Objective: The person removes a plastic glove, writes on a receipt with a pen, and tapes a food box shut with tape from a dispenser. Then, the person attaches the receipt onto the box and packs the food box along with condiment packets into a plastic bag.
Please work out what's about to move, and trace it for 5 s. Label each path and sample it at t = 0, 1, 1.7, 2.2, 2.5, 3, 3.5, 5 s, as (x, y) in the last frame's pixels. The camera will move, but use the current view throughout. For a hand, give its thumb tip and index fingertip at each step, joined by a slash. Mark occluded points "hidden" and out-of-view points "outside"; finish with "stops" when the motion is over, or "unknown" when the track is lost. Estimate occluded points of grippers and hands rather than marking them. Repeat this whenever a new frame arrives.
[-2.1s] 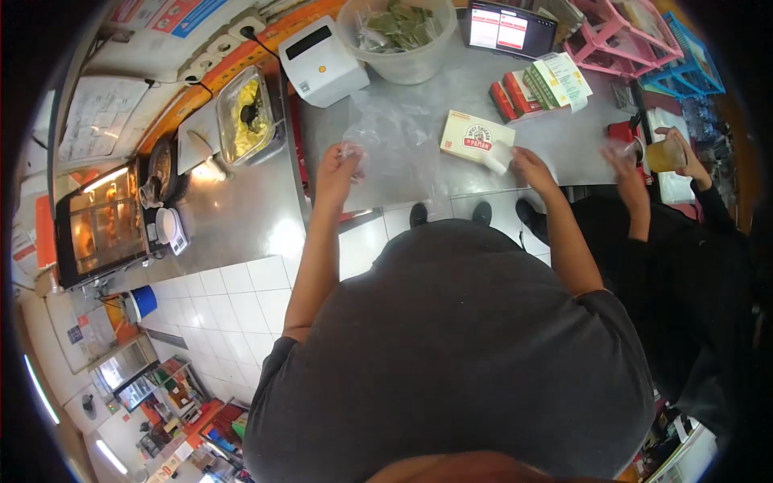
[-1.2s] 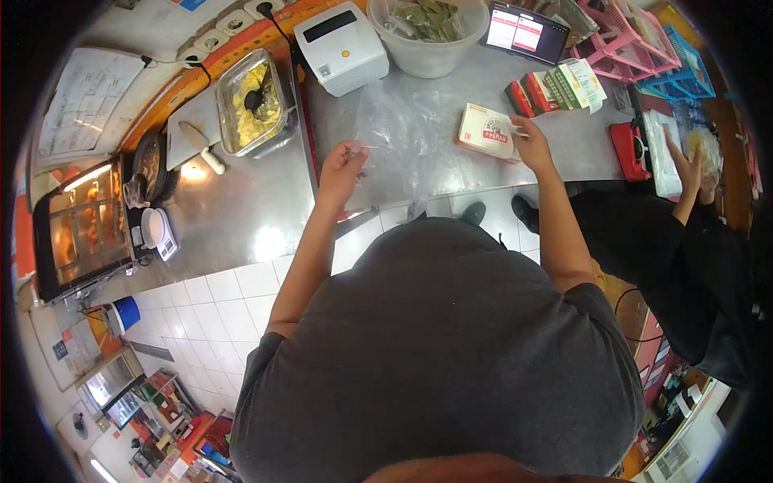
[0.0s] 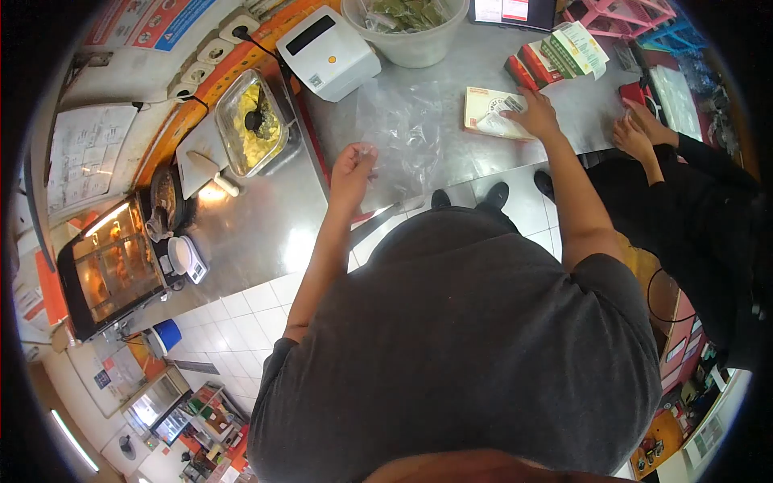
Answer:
red and cream food box with receipt: (498, 114) (488, 129) (446, 171) (451, 121) (463, 125) (499, 93) hidden (460, 169)
clear plastic bag: (403, 135) (371, 139) (393, 128) (407, 111) (447, 128) (492, 124) (482, 156) (465, 181)
left hand: (374, 151)/(374, 150) (325, 93)/(342, 93) (409, 128)/(407, 138) (429, 169)/(436, 172) (438, 169)/(428, 170) (498, 217)/(513, 198) (489, 133)/(482, 113) (417, 143)/(428, 142)
right hand: (506, 111)/(525, 87) (493, 148)/(489, 102) (449, 162)/(441, 169) (457, 107)/(446, 112) (477, 101)/(459, 106) (504, 81)/(499, 79) (445, 155)/(450, 129) (454, 180)/(453, 166)

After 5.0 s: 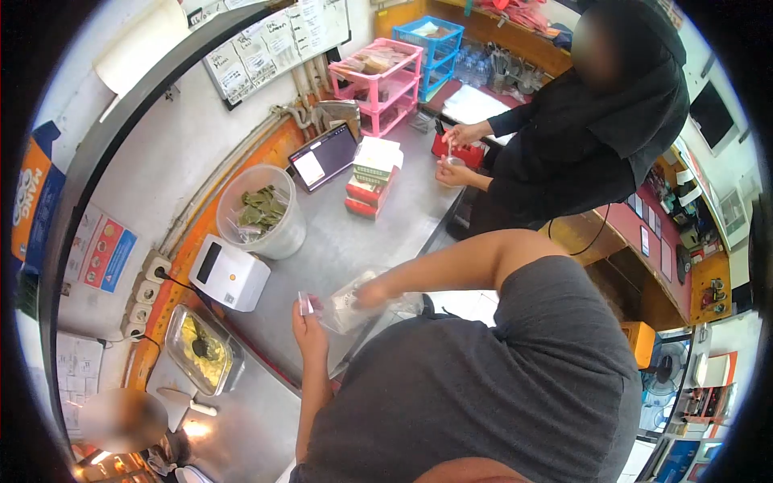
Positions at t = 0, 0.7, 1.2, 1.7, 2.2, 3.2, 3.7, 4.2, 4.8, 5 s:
red and cream food box with receipt: (349, 303) (333, 290) (333, 290) (333, 290) (345, 271) (341, 251) (316, 243) (314, 228) (325, 270) (329, 257)
clear plastic bag: (350, 307) (350, 293) (333, 282) (337, 276) (341, 275) (309, 280) (285, 265) (285, 270) (296, 291) (298, 272)
left hand: (305, 302)/(314, 298) (303, 299)/(310, 289) (299, 286)/(302, 271) (357, 297)/(306, 267) (368, 272)/(330, 261) (308, 243)/(319, 241) (273, 228)/(275, 234) (268, 235)/(280, 219) (312, 263)/(317, 251) (280, 266)/(263, 250)
right hand: (356, 314)/(352, 306) (390, 234)/(387, 232) (357, 256)/(347, 234) (338, 244)/(339, 247) (325, 305)/(327, 311) (363, 228)/(328, 249) (343, 298)/(344, 233) (340, 269)/(312, 256) (334, 246)/(306, 278) (377, 200)/(357, 232)

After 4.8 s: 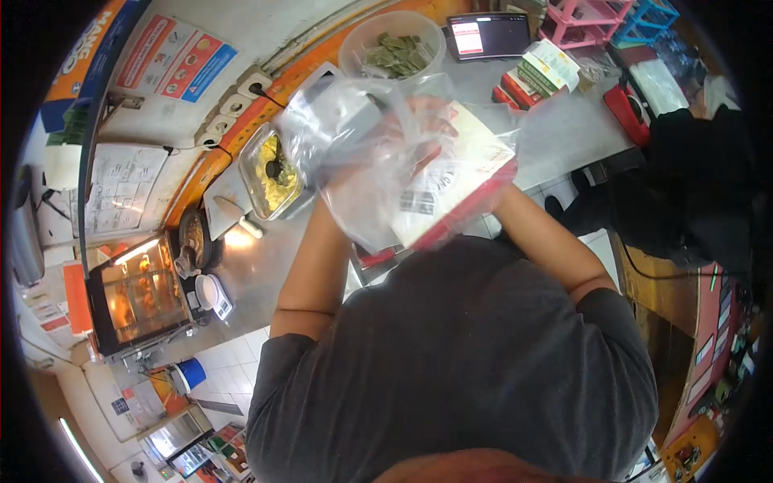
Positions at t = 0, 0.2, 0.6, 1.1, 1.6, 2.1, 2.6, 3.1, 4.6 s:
red and cream food box with receipt: (452, 176) (437, 159) (439, 147) (446, 144) (425, 168) (429, 133) (462, 201) (461, 154) (446, 176)
clear plastic bag: (399, 163) (411, 142) (435, 163) (436, 144) (418, 172) (430, 132) (455, 199) (457, 153) (469, 145)
left hand: (435, 146)/(447, 132) (392, 126)/(379, 100) (396, 154)/(416, 140) (411, 139)/(417, 137) (426, 172)/(430, 162) (402, 115)/(399, 113) (457, 199)/(446, 191) (453, 149)/(455, 144) (471, 137)/(467, 143)
right hand: (466, 132)/(417, 150) (542, 113)/(502, 134) (505, 147)/(458, 168) (513, 154)/(488, 133) (493, 136)/(464, 161) (468, 198)/(480, 147) (480, 133)/(444, 152) (469, 173)/(495, 143) (626, 52)/(624, 51)

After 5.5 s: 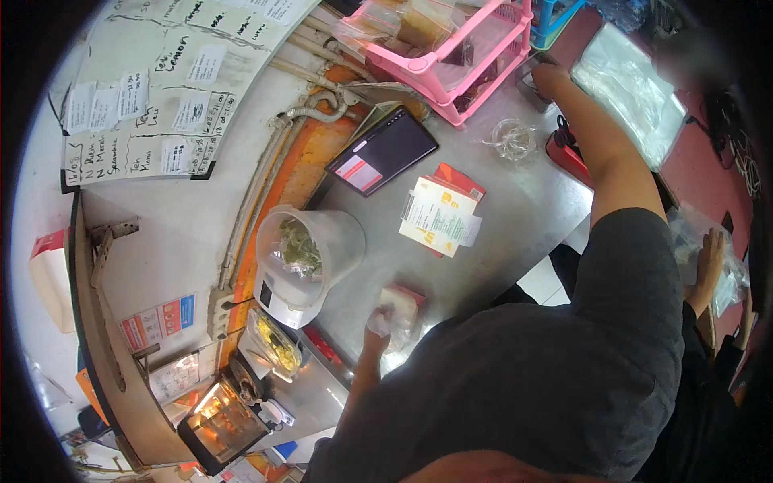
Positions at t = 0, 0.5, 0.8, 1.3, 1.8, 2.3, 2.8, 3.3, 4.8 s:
clear plastic bag: (394, 321) (393, 323) (387, 327) (384, 348) (383, 367) (386, 360) (380, 371) (383, 372) (381, 358)
thin white zip tie: hidden hidden (542, 45) (311, 310) (300, 406) (329, 428) hidden hidden (374, 355)
left hand: (391, 314)/(391, 311) (392, 318)/(391, 313) (383, 325)/(384, 324) (379, 350)/(378, 344) (372, 365)/(375, 359) (378, 362)/(374, 353) (374, 369)/(371, 362) (371, 372)/(369, 369) (374, 342)/(371, 341)
right hand: (546, 89)/(542, 82) (552, 71)/(548, 66) (547, 45)/(534, 34) (353, 333)/(330, 308) (325, 423)/(310, 404) (330, 434)/(323, 422) (394, 358)/(392, 353) (392, 354)/(391, 346) (378, 364)/(374, 360)

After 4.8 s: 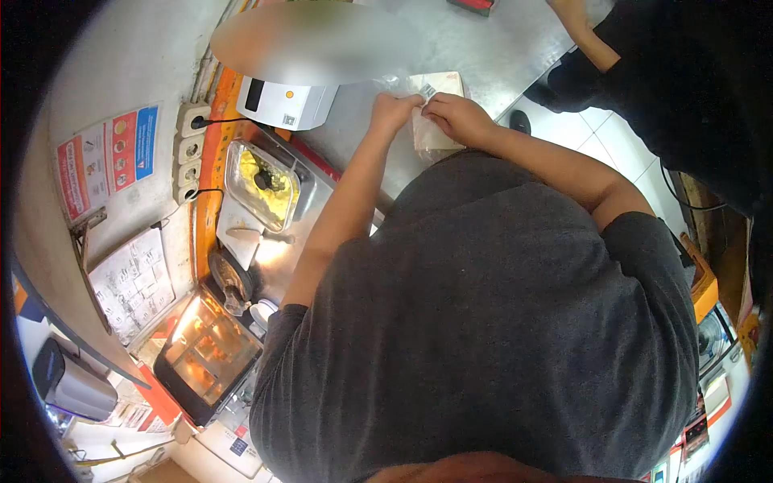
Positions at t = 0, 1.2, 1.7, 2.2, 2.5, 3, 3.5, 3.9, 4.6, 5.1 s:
left hand: (418, 101)/(411, 107) (425, 99)/(424, 92) (423, 102)/(423, 95) (428, 106)/(423, 96) (427, 103)/(425, 96) (425, 102)/(424, 93) stops
right hand: (432, 118)/(426, 113) (430, 106)/(441, 96) stops

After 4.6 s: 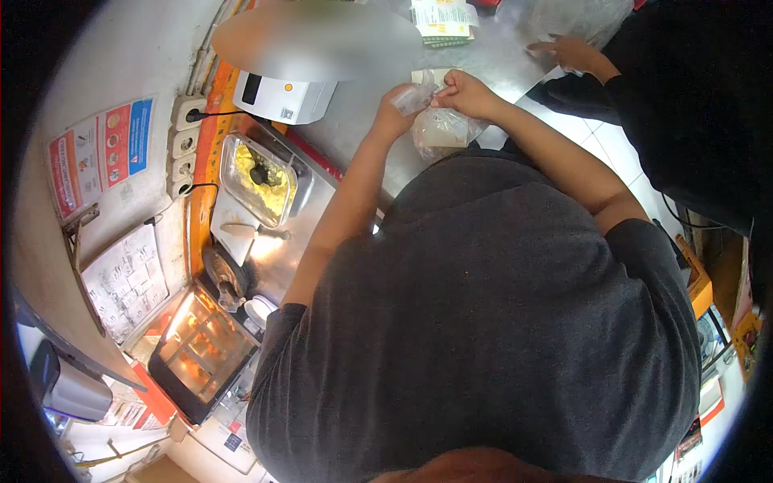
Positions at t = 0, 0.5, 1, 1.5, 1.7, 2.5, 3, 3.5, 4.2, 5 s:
right hand: (434, 102)/(444, 88) (433, 102)/(443, 89) (434, 103)/(444, 89) (431, 104)/(440, 91) (435, 106)/(444, 90) (431, 102)/(437, 86) (433, 100)/(439, 84) (436, 100)/(441, 98) (450, 103)/(450, 99) (449, 100)/(449, 97)

